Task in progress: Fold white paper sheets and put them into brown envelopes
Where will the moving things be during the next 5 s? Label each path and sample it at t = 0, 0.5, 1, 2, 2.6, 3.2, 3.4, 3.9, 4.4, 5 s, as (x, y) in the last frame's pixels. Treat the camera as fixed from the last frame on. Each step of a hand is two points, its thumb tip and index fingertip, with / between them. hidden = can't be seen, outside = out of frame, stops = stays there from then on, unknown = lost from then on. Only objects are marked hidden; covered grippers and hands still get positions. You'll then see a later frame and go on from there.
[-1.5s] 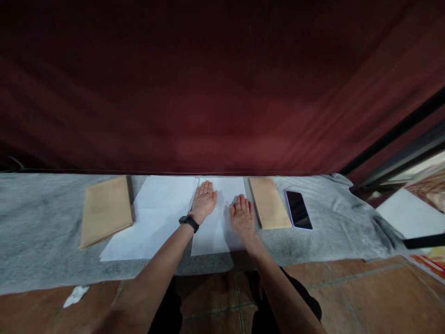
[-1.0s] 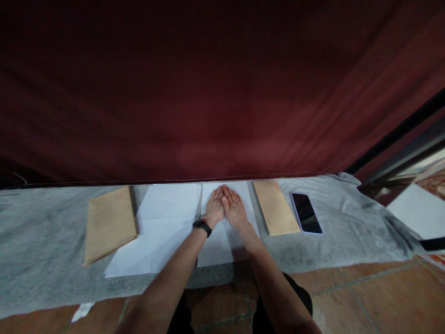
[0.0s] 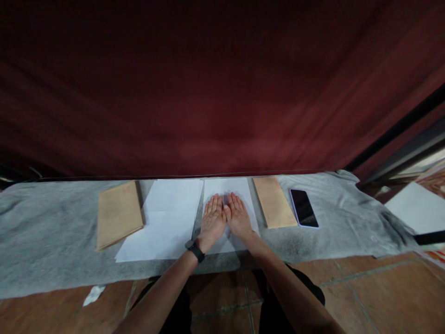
left hand: (222, 210)/(220, 198) (219, 219)/(212, 205) (224, 235)/(225, 215) (216, 242)/(212, 223) (230, 233)/(232, 213) (224, 225)/(221, 209) (222, 225)/(217, 210) (223, 214)/(219, 201) (225, 206)/(226, 192) (219, 200)/(212, 191)
right hand: (226, 208)/(228, 196) (232, 215)/(240, 201) (229, 231)/(231, 212) (240, 240)/(245, 220) (229, 226)/(230, 209) (235, 227)/(240, 210) (239, 228)/(244, 211) (241, 212)/(245, 199) (225, 203)/(228, 193) (238, 203)/(245, 192)

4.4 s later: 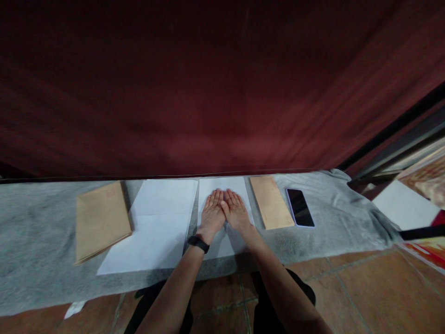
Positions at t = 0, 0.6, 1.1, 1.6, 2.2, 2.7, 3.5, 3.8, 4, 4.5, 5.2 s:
white paper sheet: (224, 213) (224, 213) (224, 213) (224, 213) (224, 213) (224, 213) (224, 221) (225, 222) (225, 223) (224, 223) (223, 217)
left hand: (222, 207)/(223, 192) (215, 201)/(207, 192) (223, 192)/(221, 182) (218, 190)/(214, 180) (226, 222)/(224, 206) (217, 258)/(229, 239) (207, 247)/(209, 241) (206, 241)/(207, 242) (205, 239)/(207, 240) (203, 234)/(198, 241) (203, 218)/(199, 215)
right hand: (222, 204)/(225, 193) (235, 204)/(242, 192) (228, 192)/(227, 183) (225, 187)/(232, 179) (230, 206)/(231, 195) (241, 229)/(236, 216) (250, 237)/(253, 243) (252, 229)/(253, 235) (251, 225)/(248, 226) (247, 222)/(249, 228) (245, 209)/(248, 209)

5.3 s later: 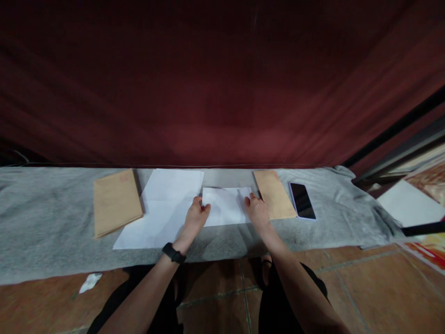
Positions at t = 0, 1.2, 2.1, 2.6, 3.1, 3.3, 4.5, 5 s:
left hand: (208, 206)/(204, 200) (208, 207)/(206, 197) (232, 212)/(224, 197) (220, 214)/(214, 199) (231, 228)/(232, 207) (226, 225)/(227, 207) (226, 214)/(225, 198) (225, 205)/(224, 192)
right hand: (248, 199)/(251, 200) (225, 209)/(227, 196) (234, 209)/(235, 196) (242, 211)/(246, 198) (224, 223)/(225, 205) (228, 223)/(230, 207) (233, 204)/(234, 191) (226, 200)/(228, 191)

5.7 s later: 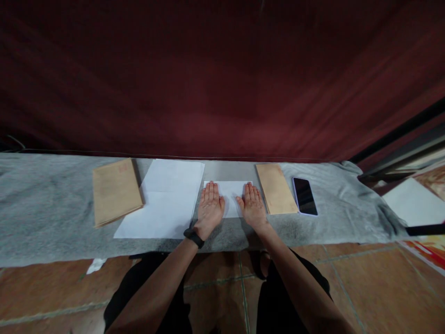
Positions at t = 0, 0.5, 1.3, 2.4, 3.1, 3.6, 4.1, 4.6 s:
left hand: (221, 199)/(215, 185) (225, 223)/(229, 204) (219, 225)/(211, 205) (220, 199)/(215, 187) (225, 196)/(223, 184) (221, 196)/(217, 183) (218, 198)/(213, 183) (225, 217)/(227, 199)
right hand: (238, 199)/(246, 185) (225, 224)/(227, 205) (243, 223)/(251, 204) (238, 200)/(248, 188) (230, 192)/(236, 182) (237, 194)/(247, 183) (240, 198)/(251, 186) (228, 216)/(233, 200)

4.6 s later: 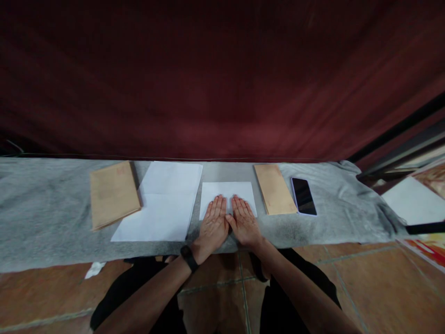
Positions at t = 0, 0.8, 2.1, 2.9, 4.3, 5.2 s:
white paper sheet: (227, 200) (227, 200) (228, 200) (227, 199) (227, 200) (216, 178)
left hand: (224, 218)/(225, 200) (219, 218)/(213, 201) (222, 218)/(218, 201) (229, 199)/(230, 186) (233, 215)/(227, 196) (210, 186)/(217, 182)
right hand: (227, 217)/(231, 200) (242, 217)/(249, 200) (238, 220)/(243, 202) (228, 192)/(228, 184) (248, 199)/(254, 189) (244, 193)/(240, 193)

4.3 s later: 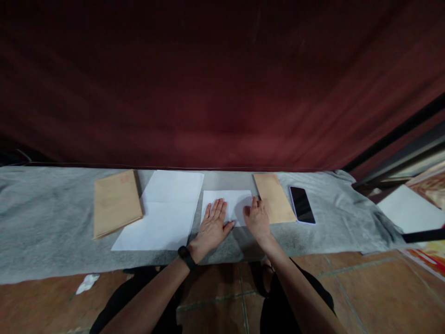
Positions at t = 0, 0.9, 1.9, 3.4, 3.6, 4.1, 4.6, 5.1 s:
white paper sheet: (227, 208) (217, 186) (228, 208) stops
left hand: (233, 224)/(227, 204) (212, 194)/(218, 190) (209, 216)/(204, 200) (225, 226)/(220, 208) (221, 226)/(216, 208) (221, 220)/(217, 203) (228, 209)/(228, 196) (220, 208)/(215, 195)
right hand: (248, 208)/(253, 197) (244, 201)/(240, 201) (250, 208)/(250, 200) (239, 223)/(241, 208) (242, 225)/(245, 209) (245, 218)/(247, 203) (230, 206)/(230, 195) (235, 207)/(245, 195)

